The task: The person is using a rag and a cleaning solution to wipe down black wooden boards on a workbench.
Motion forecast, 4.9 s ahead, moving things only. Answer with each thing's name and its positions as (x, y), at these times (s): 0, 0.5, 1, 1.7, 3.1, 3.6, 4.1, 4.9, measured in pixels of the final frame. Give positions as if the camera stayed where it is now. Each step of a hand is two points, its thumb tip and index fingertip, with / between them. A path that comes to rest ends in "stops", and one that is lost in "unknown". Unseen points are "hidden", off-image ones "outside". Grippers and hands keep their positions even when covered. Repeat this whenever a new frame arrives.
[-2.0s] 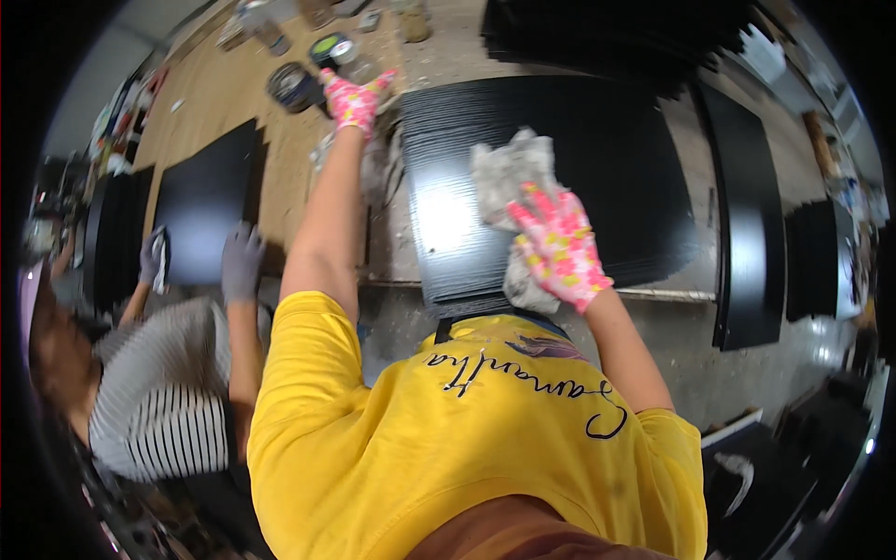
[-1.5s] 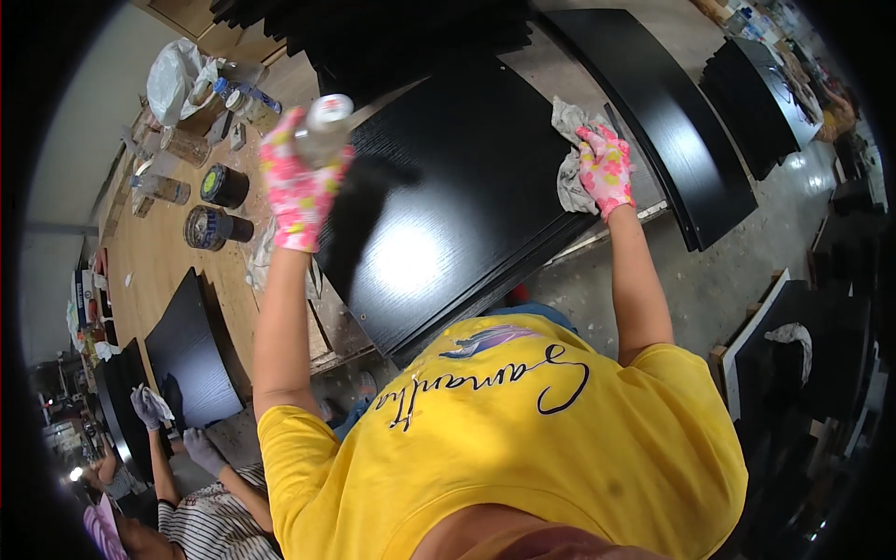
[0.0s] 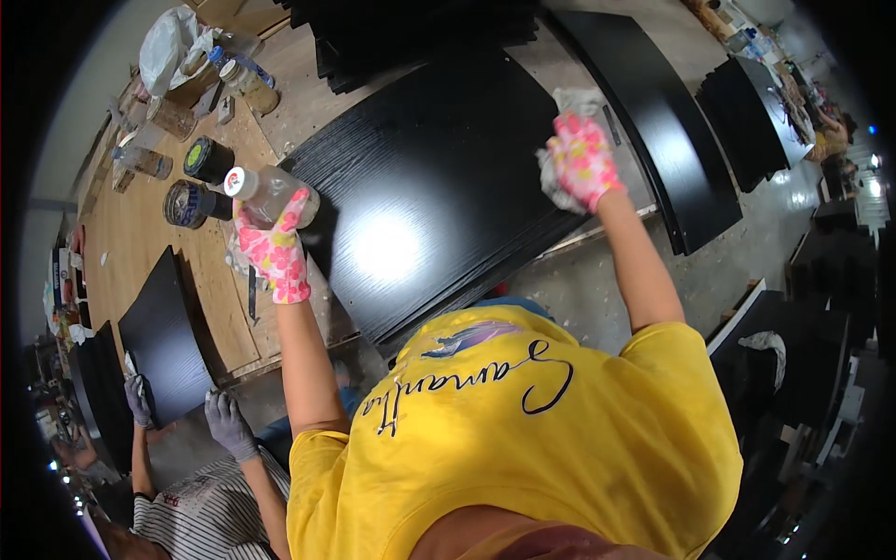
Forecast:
grey cleaning rag: (568, 147) (396, 166) (412, 133) (484, 73) (315, 235) (507, 90) (574, 144) (606, 137)
clear bottle with white cap: (273, 193) (281, 188) (277, 193) (280, 192) (218, 143) (241, 139) (261, 137) (261, 137)
black wooden board: (427, 189) (427, 189) (427, 189) (427, 189) (427, 189) (427, 189) (427, 189) (450, 175)
left hand: (298, 196)/(246, 184) (315, 190)/(252, 176) (314, 200)/(254, 188) (321, 192)/(257, 183) (244, 137)/(200, 147) (307, 107)/(277, 88) (373, 320)/(321, 283) (405, 335)/(370, 297)
right hand: (540, 151)/(545, 125) (408, 210)/(394, 192) (389, 213)/(368, 177) (462, 68)/(466, 51) (343, 307)/(314, 285) (445, 106)/(445, 79) (558, 170)/(558, 139) (619, 105)/(630, 92)

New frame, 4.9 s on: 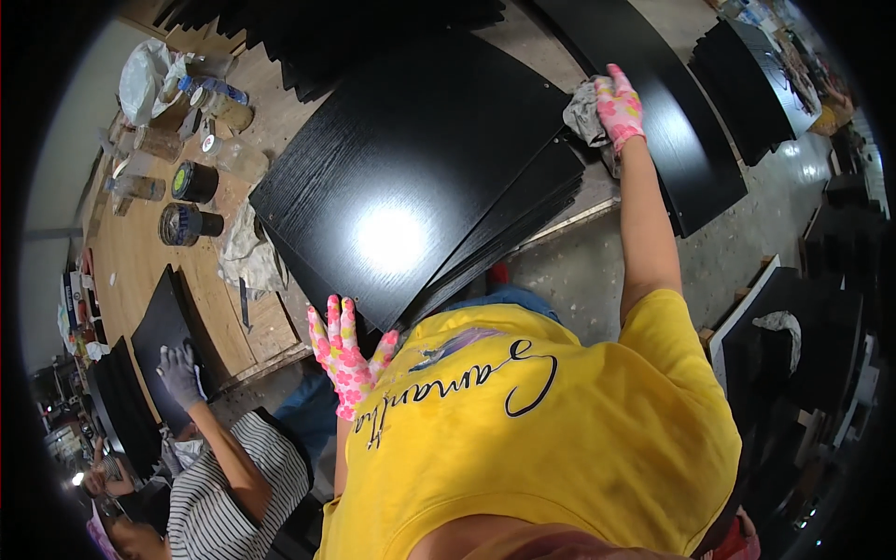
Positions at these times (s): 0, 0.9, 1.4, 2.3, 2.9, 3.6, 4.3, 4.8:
grey cleaning rag: (588, 115) (541, 119) (575, 90) (629, 171) (513, 122) (470, 77) (367, 143) (567, 126)
black wooden board: (413, 175) (409, 156) (401, 176) (390, 224) (403, 220) (367, 239) (406, 230) (414, 208)
left hand: (387, 336)/(347, 303) (373, 287)/(341, 255) (394, 321)/(336, 288) (258, 317)/(246, 301) (266, 209)/(235, 208) (336, 294)/(311, 279) (343, 285)/(321, 271) (317, 324)/(307, 310)
right hand: (597, 79)/(609, 64) (470, 148)/(486, 106) (579, 71)/(584, 60) (655, 97)/(637, 67) (481, 76)/(493, 46) (413, 94)/(419, 78) (293, 194)/(297, 183) (483, 125)/(485, 100)

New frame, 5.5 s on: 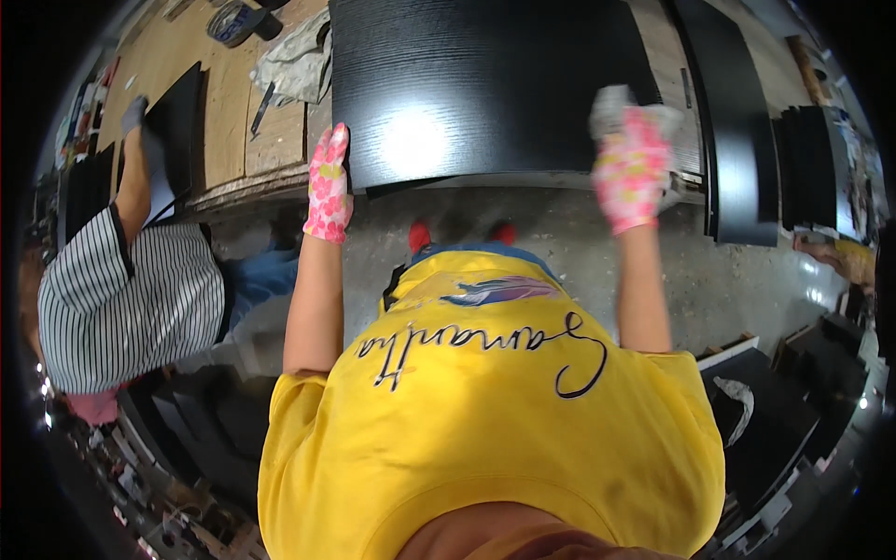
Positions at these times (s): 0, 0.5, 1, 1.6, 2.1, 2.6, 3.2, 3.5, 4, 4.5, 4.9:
grey cleaning rag: (633, 126) (656, 137) (629, 128) (646, 173) (646, 180) (650, 181) (548, 120) outside outside (526, 21) (414, 61)
black wooden board: (483, 91) (502, 86) (476, 82) (478, 95) (475, 95) (477, 96) (489, 83) (488, 89) (492, 89) (506, 86) (506, 86)
left hand: (339, 128)/(335, 127) (366, 120)/(363, 115) (359, 149)/(357, 145) (341, 148)/(343, 153) (340, 148)/(339, 155) (341, 149)/(341, 157) (341, 153)/(329, 170) (347, 152)/(342, 167) (345, 154)/(342, 166) (391, 128)/(343, 76) (482, 122)/(474, 88)
right hand: (612, 138)/(624, 111) (630, 132)/(653, 115) (569, 135)/(586, 111) (633, 162)/(665, 151) (633, 160)/(668, 152) (635, 164)/(667, 153) (436, 183)/(425, 147) (530, 27)/(521, 11) (399, 51)/(380, 34) (483, 105)/(459, 81) (687, 100)/(686, 95)

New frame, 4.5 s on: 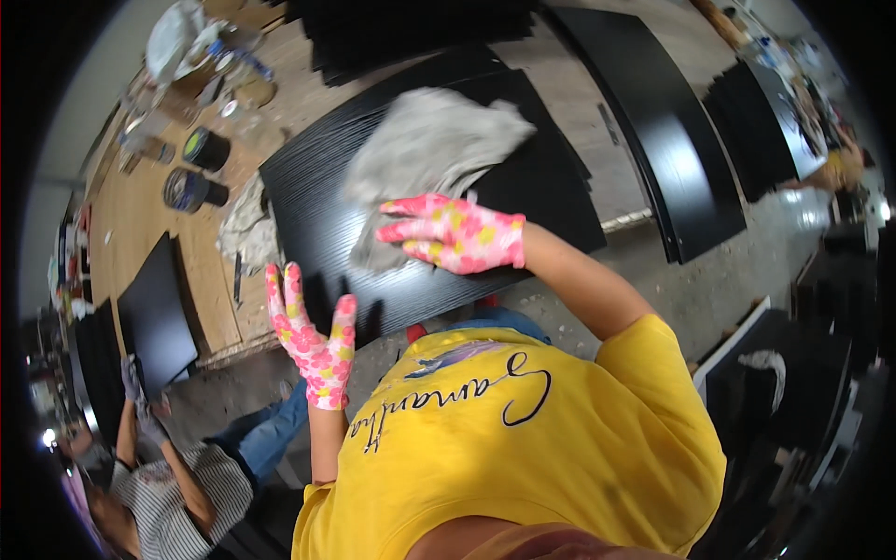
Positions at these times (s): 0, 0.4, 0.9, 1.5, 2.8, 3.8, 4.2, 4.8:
grey cleaning rag: (427, 151) (346, 225) (352, 228) (363, 233) (361, 236) (391, 250) (325, 220) (621, 205)
thin metal scraper blade: (609, 123) (604, 121) (607, 122) (410, 83) (447, 59) (596, 127) stops
left hand: (348, 297)/(292, 267) (424, 261)/(407, 230) (432, 262)/(414, 234) (419, 284)/(406, 264) (409, 277)/(399, 265) (360, 230)/(359, 221) (321, 273)/(279, 253) (334, 294)/(292, 283)
right hand: (417, 253)/(389, 237) (612, 130)/(611, 124) (615, 132)/(617, 121) (360, 123)/(372, 117) (446, 80)/(457, 76) (480, 125)/(479, 73) (324, 216)/(295, 188) (628, 201)/(634, 191)

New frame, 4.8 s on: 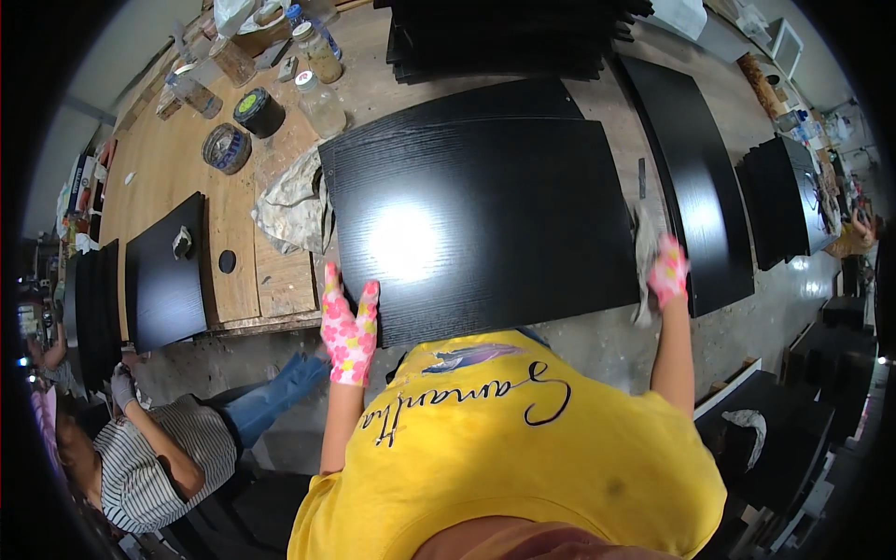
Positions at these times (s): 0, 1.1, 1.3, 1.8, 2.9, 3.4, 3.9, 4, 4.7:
grey cleaning rag: (647, 252) (692, 32) (608, 89) (448, 167) (463, 121) (587, 152) (504, 98) (606, 125) (498, 189)
black wooden board: (483, 224) outside outside outside hidden hidden hidden hidden hidden
black wooden board: hidden (473, 188) (473, 188) (473, 188) (473, 188) (467, 202) (472, 200) (470, 194) (426, 208)
left hand: (374, 286)/(330, 266) outside outside outside (411, 300)/(364, 267) (418, 303)/(363, 259) (490, 321)/(493, 278) (479, 318)/(479, 277) (363, 287)/(339, 258)
right hand: (654, 250)/(660, 241) (732, 36)/(714, 26) (632, 86)/(628, 92) (449, 170)/(455, 135) (423, 114)/(430, 114) (568, 164)/(570, 139) (504, 114)/(503, 95) (592, 106)/(603, 93) (496, 250)/(485, 227)

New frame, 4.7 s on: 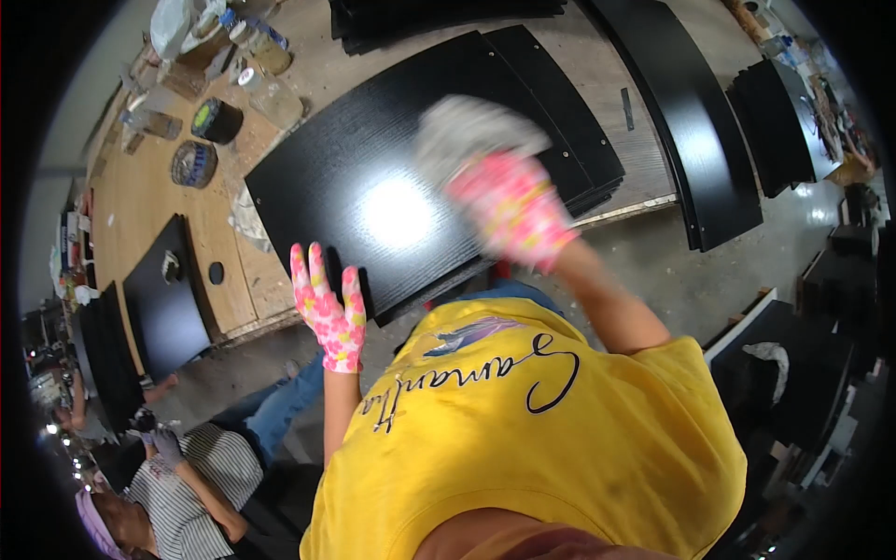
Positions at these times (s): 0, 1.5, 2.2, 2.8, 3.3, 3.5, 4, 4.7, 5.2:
grey cleaning rag: (476, 143) (555, 100) (471, 83) (501, 66) (536, 47) (517, 36) (384, 109) (543, 99) (478, 132)
clear bottle with white cap: (272, 98) (272, 98) (375, 68) (340, 60) (287, 89) stops
left hand: (350, 269)/(320, 244) (314, 159)/(252, 146) (366, 86)/(371, 33) (367, 71)/(321, 41) (309, 92)/(271, 79) (310, 90)/(269, 72) (311, 133)/(279, 115) (326, 146)/(299, 131) (325, 146)/(297, 131)
right hand: (483, 208)/(468, 186) (536, 86)/(536, 58) (471, 54)/(476, 32) (520, 22)/(505, 13) (491, 49)/(488, 36) (477, 45)/(473, 36) (374, 128)/(358, 122) (496, 113)/(489, 100) (457, 150)/(448, 131)

